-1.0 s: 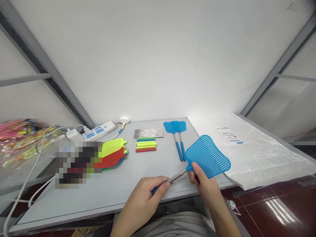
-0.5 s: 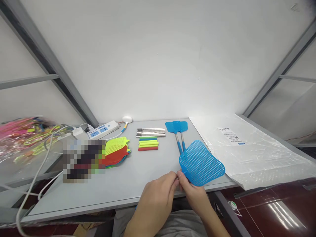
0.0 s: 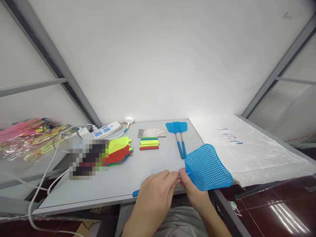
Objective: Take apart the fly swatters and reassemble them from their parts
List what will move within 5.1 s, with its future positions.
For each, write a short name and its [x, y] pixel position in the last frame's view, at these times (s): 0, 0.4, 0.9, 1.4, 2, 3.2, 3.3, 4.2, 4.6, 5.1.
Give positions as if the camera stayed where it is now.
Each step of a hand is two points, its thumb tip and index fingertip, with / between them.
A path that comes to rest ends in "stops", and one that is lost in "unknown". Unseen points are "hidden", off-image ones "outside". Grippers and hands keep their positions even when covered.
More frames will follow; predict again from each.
blue telescopic fly swatter: [188, 174] [189, 170] [202, 169] [187, 165] [202, 170] [167, 172] [164, 172] [188, 168] [199, 166] [184, 169]
left hand: [175, 180]/[176, 186] [157, 182]/[161, 180] [150, 176]/[155, 176] [114, 178]/[117, 173] [129, 179]/[133, 181] [113, 178]/[122, 176] [108, 178]/[117, 176] [66, 184]/[74, 185] [121, 177]/[129, 174] [108, 176]/[117, 175]
right hand: [183, 169]/[183, 176] [200, 159]/[205, 175] [195, 161]/[202, 178] [220, 151]/[221, 168] [199, 160]/[206, 177] [189, 165]/[192, 182] [191, 164]/[195, 181] [234, 153]/[236, 165] [205, 158]/[203, 174] [221, 154]/[205, 152]

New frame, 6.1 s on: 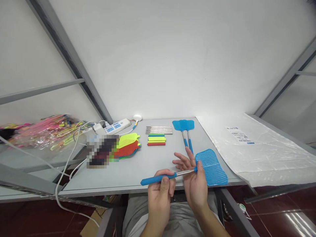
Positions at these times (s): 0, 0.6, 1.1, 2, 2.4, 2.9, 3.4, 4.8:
blue telescopic fly swatter: [188, 172] [192, 137] [201, 130] [192, 132] [193, 130] [193, 129] [193, 128] [188, 131]
left hand: [165, 176]/[172, 175] [180, 175]/[184, 189] [181, 155]/[183, 159] [185, 158]/[189, 146] [184, 156]/[190, 143] [185, 153]/[190, 141] [184, 154]/[187, 143] [158, 151]/[162, 148]
right hand: [199, 160]/[186, 149] [179, 167]/[172, 160] [198, 143]/[200, 139] [193, 145]/[195, 142] [193, 142]/[195, 138] [194, 144]/[194, 137] [195, 145]/[194, 137] [174, 137]/[170, 134]

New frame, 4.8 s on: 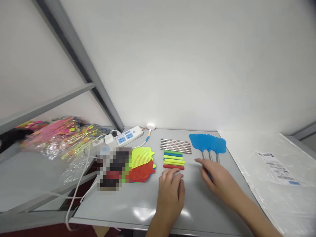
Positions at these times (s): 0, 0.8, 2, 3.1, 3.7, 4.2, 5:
telescopic metal rod: [175, 140] [174, 139] [242, 167] [207, 174] [193, 178] [184, 178] [122, 183]
neon yellow handle grip: [174, 161] [174, 161] [186, 165] [181, 190] [170, 190] [168, 196] [130, 204]
left hand: [180, 182]/[184, 177] [178, 182]/[183, 171] [185, 166]/[188, 165] [187, 189]/[189, 186] [146, 170]/[162, 175] [142, 177]/[157, 184] [124, 191]/[138, 194]
right hand: [202, 169]/[195, 161] [175, 139]/[175, 140] [242, 164]/[240, 164] [201, 173]/[197, 176] [200, 156]/[197, 179] [187, 153]/[188, 175] [141, 153]/[147, 146]

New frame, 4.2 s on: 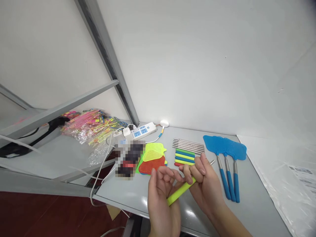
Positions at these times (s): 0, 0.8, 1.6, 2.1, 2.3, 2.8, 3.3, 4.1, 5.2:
telescopic metal rod: [198, 176] [137, 172] [138, 170] [180, 178] [203, 189] [213, 204] [214, 204] [210, 202] [210, 201]
neon yellow handle grip: [180, 192] [142, 192] [142, 189] [170, 195] [187, 199] [195, 207] [196, 207] [193, 204] [194, 202]
neon yellow swatter head: [154, 151] [154, 151] [153, 151] [222, 161] [257, 186] [260, 204] [260, 202] [254, 199] [255, 201]
left hand: [157, 169]/[171, 177] [139, 179]/[150, 184] [137, 176]/[147, 182] [176, 188]/[180, 195] [197, 200]/[197, 209] [205, 212]/[205, 210] [204, 213]/[206, 211] [201, 209]/[198, 212] [199, 208]/[199, 208]
right hand: [203, 153]/[203, 175] [155, 147]/[160, 141] [154, 149]/[158, 142] [236, 167]/[227, 167] [251, 195]/[248, 191] [256, 210]/[243, 216] [251, 207]/[241, 216] [249, 204]/[242, 214] [250, 207]/[243, 221]

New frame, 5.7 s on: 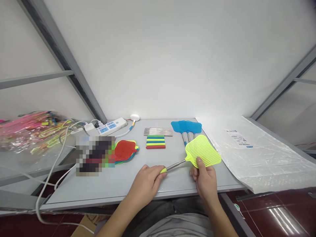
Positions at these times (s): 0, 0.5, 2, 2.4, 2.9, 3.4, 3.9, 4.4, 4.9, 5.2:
telescopic metal rod: [174, 165] [174, 166] [184, 182] [187, 189] [202, 182] [204, 174] [173, 188] [168, 183] [164, 187] [162, 183]
neon yellow handle grip: [161, 172] [161, 173] [167, 193] [167, 204] [178, 219] [214, 205] [188, 202] [184, 193] [182, 195] [177, 191]
neon yellow swatter head: [202, 152] [202, 153] [220, 163] [223, 164] [230, 151] [192, 133] [137, 164] [132, 164] [115, 170] [118, 166]
left hand: [165, 173]/[167, 175] [165, 174]/[167, 174] [171, 196]/[174, 184] [179, 202]/[180, 204] [202, 190]/[201, 207] [190, 176]/[194, 172] [147, 170]/[155, 161] [145, 169]/[155, 162] [128, 178]/[137, 174] [131, 173]/[139, 173]
right hand: [199, 158]/[197, 171] [198, 159]/[198, 172] [205, 169]/[209, 182] [208, 172]/[203, 185] [209, 168]/[210, 180] [202, 172]/[196, 179] [174, 196]/[170, 192] [179, 196]/[186, 207] [179, 201]/[174, 190] [176, 198]/[172, 187]

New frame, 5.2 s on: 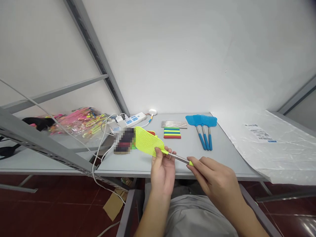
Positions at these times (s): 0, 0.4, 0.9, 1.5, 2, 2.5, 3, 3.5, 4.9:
telescopic metal rod: [181, 159] [185, 162] [190, 169] [199, 166] [181, 159] [187, 164] [179, 169] [194, 167] [200, 168]
neon yellow handle grip: [193, 165] [204, 173] [221, 185] [204, 172] [194, 164] [207, 171] [222, 179] [241, 188] [256, 197]
neon yellow swatter head: [148, 142] [157, 143] [158, 151] [172, 145] [152, 142] [160, 144] [147, 145] [151, 147] [157, 140]
left hand: [157, 148]/[162, 149] [167, 149]/[168, 146] [170, 156]/[167, 151] [182, 154]/[185, 152] [161, 147]/[164, 147] [174, 151]/[183, 156] [161, 150]/[170, 159] [162, 149]/[170, 155] [164, 145]/[176, 148]
right hand: [193, 169]/[189, 162] [186, 165]/[184, 161] [184, 169]/[179, 169] [189, 162]/[189, 174] [191, 165]/[194, 174] [186, 165]/[179, 164] [182, 171]/[184, 181] [189, 165]/[190, 172] [197, 169]/[197, 177]

